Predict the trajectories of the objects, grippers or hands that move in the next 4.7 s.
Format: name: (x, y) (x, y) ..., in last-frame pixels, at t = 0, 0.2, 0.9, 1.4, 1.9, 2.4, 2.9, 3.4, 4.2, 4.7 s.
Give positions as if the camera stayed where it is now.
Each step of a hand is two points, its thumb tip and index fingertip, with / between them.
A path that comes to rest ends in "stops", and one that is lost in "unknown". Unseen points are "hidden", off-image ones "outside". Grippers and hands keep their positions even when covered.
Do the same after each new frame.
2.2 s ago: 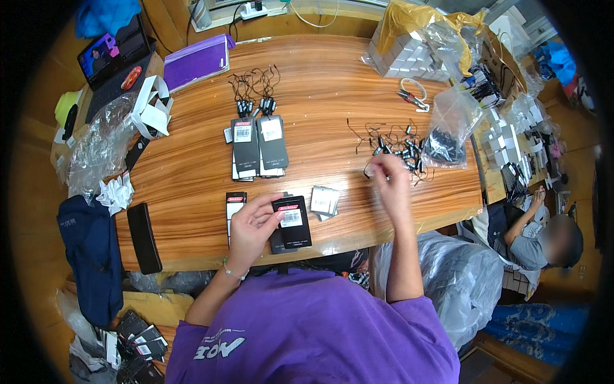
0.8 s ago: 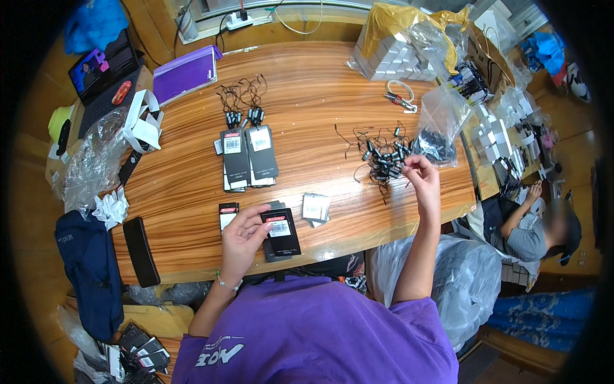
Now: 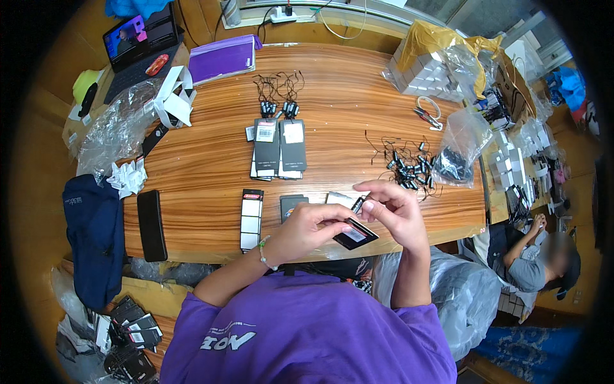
black hang tag with barcode label: (354, 234) (346, 235) (316, 201) (313, 201) (323, 187) (311, 194) (316, 190) (321, 181) (313, 206) (307, 212)
black string with plastic seal: (359, 204) (350, 209) (345, 197) hidden hidden hidden hidden hidden (309, 206) (304, 210)
left hand: (344, 228)/(352, 220) (336, 229)/(342, 223) (307, 198)/(311, 182) (309, 199)/(311, 184) (310, 204)/(314, 193) (310, 199)/(310, 191) (313, 197)/(316, 185) (309, 200)/(316, 187) (301, 203)/(305, 190) (256, 220)/(253, 183)
right hand: (366, 205)/(357, 190) (434, 184)/(423, 173) (378, 190)/(370, 181) (328, 196)/(333, 177) (326, 196)/(333, 175) (330, 198)/(326, 178) (330, 197)/(333, 177) (328, 188)/(325, 170) (382, 169)/(378, 158) (344, 202)/(352, 172)

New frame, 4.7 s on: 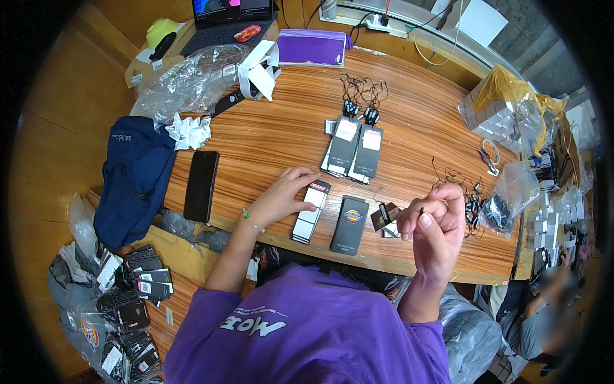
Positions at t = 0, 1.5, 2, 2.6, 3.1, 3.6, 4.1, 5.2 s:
black hang tag with barcode label: (386, 216) (370, 216) (376, 192) (388, 211) (364, 199) (372, 202) (365, 207) (366, 212)
narrow white tag with black and red header: (310, 212) (343, 158) hidden hidden hidden hidden hidden hidden
black string with plastic seal: (384, 213) (378, 206) (376, 207) (378, 198) (365, 182) (378, 190) (379, 196) (385, 190)
left hand: (314, 211)/(321, 174) (362, 196)/(373, 189) (364, 193)/(362, 187) (374, 202)/(379, 191) (364, 188)/(368, 174) (365, 193)/(372, 186) (364, 199)/(371, 196) (373, 193)/(377, 184)
right hand: (422, 216)/(434, 192) (383, 189)/(380, 180) (456, 177)/(449, 172) (452, 177)/(444, 167) (387, 199)/(398, 180) (388, 198)/(401, 180) (386, 203)/(394, 188) (389, 189)/(370, 189)

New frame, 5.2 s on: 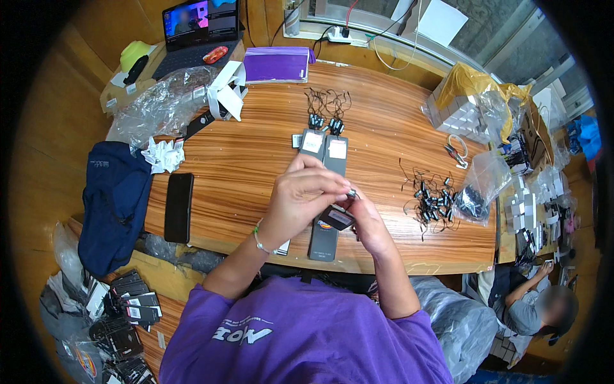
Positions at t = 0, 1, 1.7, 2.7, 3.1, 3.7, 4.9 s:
black hang tag with barcode label: (337, 217) (322, 194) (333, 161) stops
black hang tag with colorful logo: (323, 239) (323, 239) (323, 239) (323, 239) (322, 235) (326, 232) (337, 245)
small barcode tag: hidden (365, 223) (365, 223) (365, 222) (367, 221) (363, 228) (342, 237)
black string with plastic seal: (351, 194) (356, 145) (341, 124) stops
left hand: (341, 199)/(344, 189) (328, 177)/(334, 166) (335, 146)/(331, 132) (324, 236)/(325, 207) (322, 230)/(323, 211) (325, 218)/(329, 205) (337, 231)/(340, 218)
right hand: (355, 193)/(338, 195) (410, 83)/(403, 95) (356, 59)/(349, 66) (368, 225)/(373, 210) (368, 226)/(371, 213) (365, 222)/(367, 215) (435, 224)/(438, 223)

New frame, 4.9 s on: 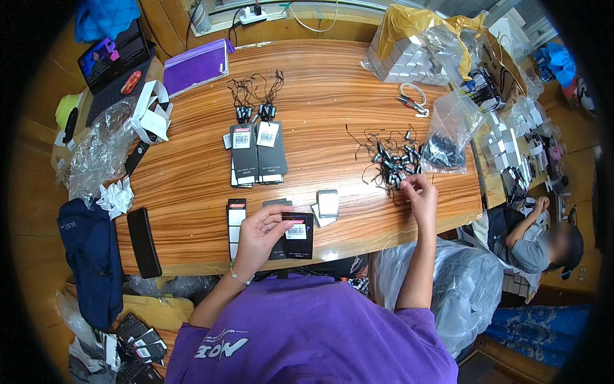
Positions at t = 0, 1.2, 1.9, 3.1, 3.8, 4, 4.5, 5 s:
black hang tag with colorful logo: (297, 236) (333, 218) (342, 214) (309, 170) (313, 173) (315, 176) (294, 173) (297, 204)
small barcode tag: (296, 229) (330, 219) (341, 217) hidden hidden hidden (317, 190) (303, 210)
black string with plastic seal: (403, 184) (386, 163) (346, 191) hidden hidden hidden hidden (289, 210)
left hand: (291, 224)/(290, 209) (325, 214)/(330, 210) (341, 208)/(347, 201) (301, 177)/(299, 167) (307, 192)/(301, 184) (311, 198)/(305, 190) (299, 200)/(299, 192) (281, 208)/(280, 188)
right hand: (406, 184)/(409, 183) (388, 172)/(389, 158) (389, 182)/(389, 166) (318, 180)/(322, 180) (316, 178)/(313, 187) (319, 180)/(316, 191) (314, 199)/(311, 189) (345, 160)/(335, 161)

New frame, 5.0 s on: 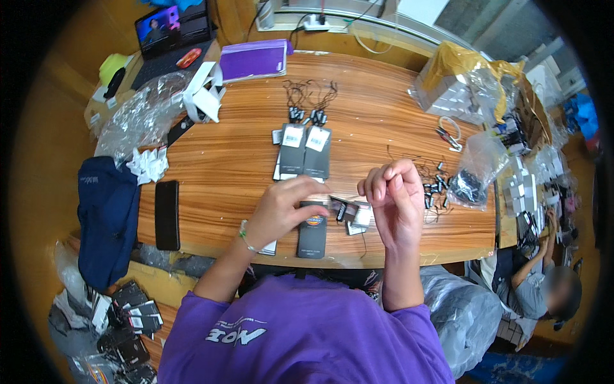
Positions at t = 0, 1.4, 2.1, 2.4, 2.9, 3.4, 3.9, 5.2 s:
black hang tag with colorful logo: (345, 208) (334, 219) (343, 216) (333, 211) (329, 210) (331, 217) (325, 233) (329, 196)
narrow white tag with black and red header: (269, 247) (266, 220) (300, 214) (313, 201) (314, 201) (287, 188) (313, 178) hidden
black string with plastic seal: (342, 211) hidden hidden hidden hidden hidden (347, 193) (317, 184)
left hand: (323, 210)/(326, 192) (266, 204)/(263, 192) (307, 205)/(302, 192) (319, 203)/(318, 193) (322, 206)/(322, 194) (323, 206)/(329, 196) (315, 199)/(317, 197) (322, 192)/(318, 176)
right hand: (399, 177)/(389, 177) (342, 208)/(341, 186) (325, 207)/(326, 188) (335, 203)/(345, 188) (337, 202)/(349, 181) (342, 188)/(335, 190) (408, 160)/(398, 160) (380, 175)/(384, 160)

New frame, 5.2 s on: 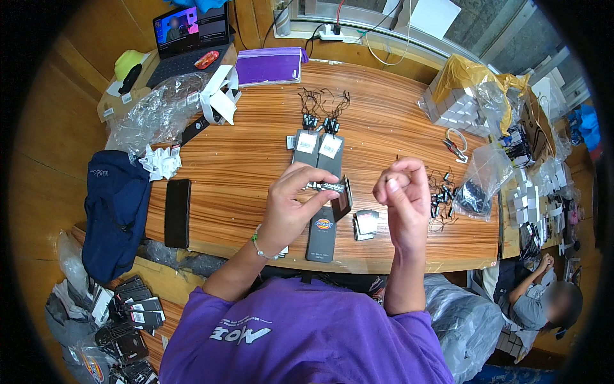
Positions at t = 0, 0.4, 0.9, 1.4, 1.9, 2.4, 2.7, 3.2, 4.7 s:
black hang tag with colorful logo: (342, 200) (337, 201) (339, 222) (336, 225) (341, 231) (333, 208) (319, 194) (309, 155) (305, 152)
small barcode tag: hidden hidden (341, 221) (338, 221) (340, 224) (340, 201) (323, 184) (308, 144) (306, 140)
black string with plastic seal: (331, 187) (335, 191) (344, 204) (346, 204) (346, 200) (357, 164) (352, 145) (320, 107) (312, 122)
left hand: (335, 195)/(332, 180) (337, 196)/(335, 188) (340, 204)/(337, 204) (342, 201)/(338, 204) (340, 198)/(335, 203) (338, 203)/(334, 177) (317, 177)/(325, 162) (306, 142)/(306, 131) (299, 178)/(299, 141)
right hand: (391, 181)/(394, 167) (358, 200)/(362, 188) (351, 209)/(355, 197) (351, 202)/(357, 187) (365, 194)/(355, 182) (366, 171)/(350, 187) (373, 124)/(361, 131) (339, 53)/(331, 57) (327, 72)/(324, 74)

